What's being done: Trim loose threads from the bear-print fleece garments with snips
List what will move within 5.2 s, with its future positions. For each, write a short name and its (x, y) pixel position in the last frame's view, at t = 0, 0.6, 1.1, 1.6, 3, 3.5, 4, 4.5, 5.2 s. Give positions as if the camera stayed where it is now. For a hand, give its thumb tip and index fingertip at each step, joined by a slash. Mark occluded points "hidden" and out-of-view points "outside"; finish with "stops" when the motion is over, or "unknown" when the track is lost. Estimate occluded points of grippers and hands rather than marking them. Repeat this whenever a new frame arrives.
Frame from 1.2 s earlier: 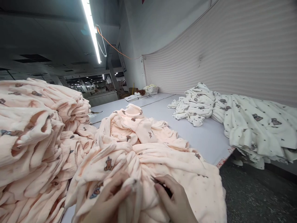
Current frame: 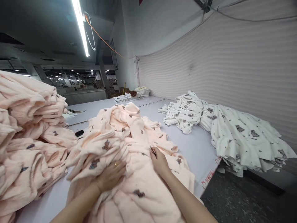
black thread snips: (154, 152) (159, 164) (151, 196) (131, 204) (133, 190) (147, 197) (148, 183) (135, 196) (141, 187)
pink bear-print fleece garment: (139, 173) (144, 169) (134, 179) (128, 182) hidden (131, 180) (128, 174) (123, 178) (126, 177)
heap of pink bear-print fleece garments: (124, 149) (119, 144) stops
left hand: (122, 173)/(126, 171) (141, 200)/(140, 204) (128, 209)/(124, 213) (113, 213)/(117, 209) unknown
right hand: (153, 153)/(150, 151) (153, 165)/(153, 170) (142, 198)/(142, 207) (133, 203)/(128, 197) (135, 189)/(131, 186) (151, 199)/(143, 197) (151, 184)/(144, 181) (136, 199)/(131, 196) (143, 187)/(136, 180)

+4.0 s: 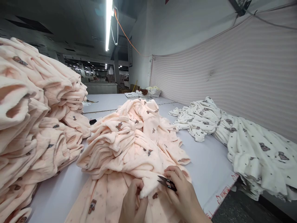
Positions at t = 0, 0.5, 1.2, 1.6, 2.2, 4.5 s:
black thread snips: (167, 183) (155, 194) (160, 186) (158, 184) (163, 184) (170, 190)
pink bear-print fleece garment: (146, 170) (143, 173) (145, 172) (147, 171) (149, 172) (152, 176)
left hand: (147, 190)/(148, 191) (133, 192)/(138, 195) (145, 189)/(146, 183) (146, 181)/(147, 176) (149, 179)/(153, 177) (151, 204)/(153, 195)
right hand: (171, 186)/(163, 181) (156, 197)/(151, 194) (162, 187)/(155, 178) (161, 187)/(155, 178) (161, 183)/(156, 180) (172, 194)/(167, 185)

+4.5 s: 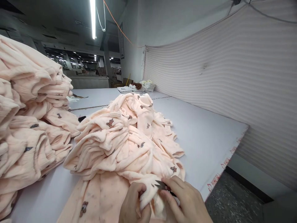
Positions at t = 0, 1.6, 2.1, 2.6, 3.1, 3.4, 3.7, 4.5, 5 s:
black thread snips: (164, 187) (158, 197) (186, 184) (164, 185) (156, 187) (155, 190) (151, 192) (155, 201) (166, 188)
pink bear-print fleece garment: (146, 175) (149, 182) (154, 176) (156, 173) (143, 168) (142, 171) (141, 174) (143, 175) (147, 176)
left hand: (145, 203)/(147, 194) (146, 188)/(156, 189) (136, 157)/(135, 154) (146, 151)/(147, 145) (143, 193)/(143, 190) (135, 195)/(138, 197) (132, 197)/(137, 198) (136, 195)/(141, 190) (142, 191)/(148, 187)
right hand: (167, 192)/(161, 182) (161, 198)/(155, 188) (181, 185)/(177, 179) (159, 186)/(157, 188) (149, 186)/(146, 187) (156, 195)/(149, 185) (152, 191)/(146, 188) (154, 202)/(146, 204) (158, 183)/(154, 179)

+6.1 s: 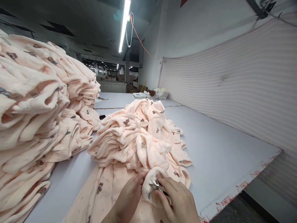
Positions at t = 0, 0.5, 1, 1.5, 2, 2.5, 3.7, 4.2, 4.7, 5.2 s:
black thread snips: (158, 187) (160, 187) (165, 190) (168, 193) (165, 190) (163, 194) outside (175, 222) outside (164, 215)
pink bear-print fleece garment: (151, 175) (153, 175) (154, 190) (158, 187) (157, 185) (158, 186) (144, 208) (149, 211) (150, 213) (150, 215)
left hand: (143, 172)/(154, 171) (144, 168)/(161, 174) (152, 176)/(157, 170) (156, 185)/(158, 179) (156, 182)/(158, 173) (157, 180)/(157, 176) (139, 189)/(138, 189) outside unknown

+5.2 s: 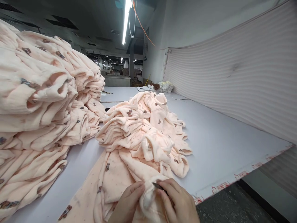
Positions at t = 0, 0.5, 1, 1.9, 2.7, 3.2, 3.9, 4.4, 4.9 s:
black thread snips: (161, 188) (164, 196) (142, 175) (138, 181) (148, 190) (143, 185) (153, 173) (152, 180) (163, 222)
pink bear-print fleece garment: (148, 186) (144, 181) (129, 185) (130, 176) (131, 176) (127, 177) (139, 174) (143, 180) (153, 178)
left hand: (148, 186)/(151, 188) (148, 160)/(149, 159) (112, 192)/(107, 193) (124, 185)/(127, 176) (118, 189)/(114, 195) (124, 183)/(112, 195) (133, 183)/(132, 173) (139, 179)/(139, 167) (153, 158)/(153, 156)
right hand: (161, 193)/(157, 185) (158, 196)/(155, 187) (140, 173)/(138, 176) (138, 183)/(134, 176) (152, 190)/(145, 187) (139, 187)/(136, 181) (150, 175)/(148, 165) (151, 180)/(146, 176) (161, 216)/(162, 219)

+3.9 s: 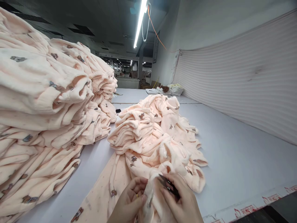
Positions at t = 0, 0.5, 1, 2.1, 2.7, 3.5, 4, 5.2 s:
black thread snips: (169, 186) (168, 194) outside outside (201, 222) outside outside outside
pink bear-print fleece garment: (153, 186) (159, 194) (166, 190) (186, 214) (187, 220) (188, 221) (181, 213) (181, 205)
left hand: (148, 196)/(146, 183) (155, 192)/(154, 178) (166, 167)/(166, 165) outside/(183, 213) outside/(194, 214) (185, 220)/(190, 206) (171, 194)/(180, 192) (173, 192)/(175, 193)
right hand: (166, 187)/(163, 177) (167, 194)/(161, 188) outside outside/(197, 220) (201, 222)/(193, 213) outside outside outside

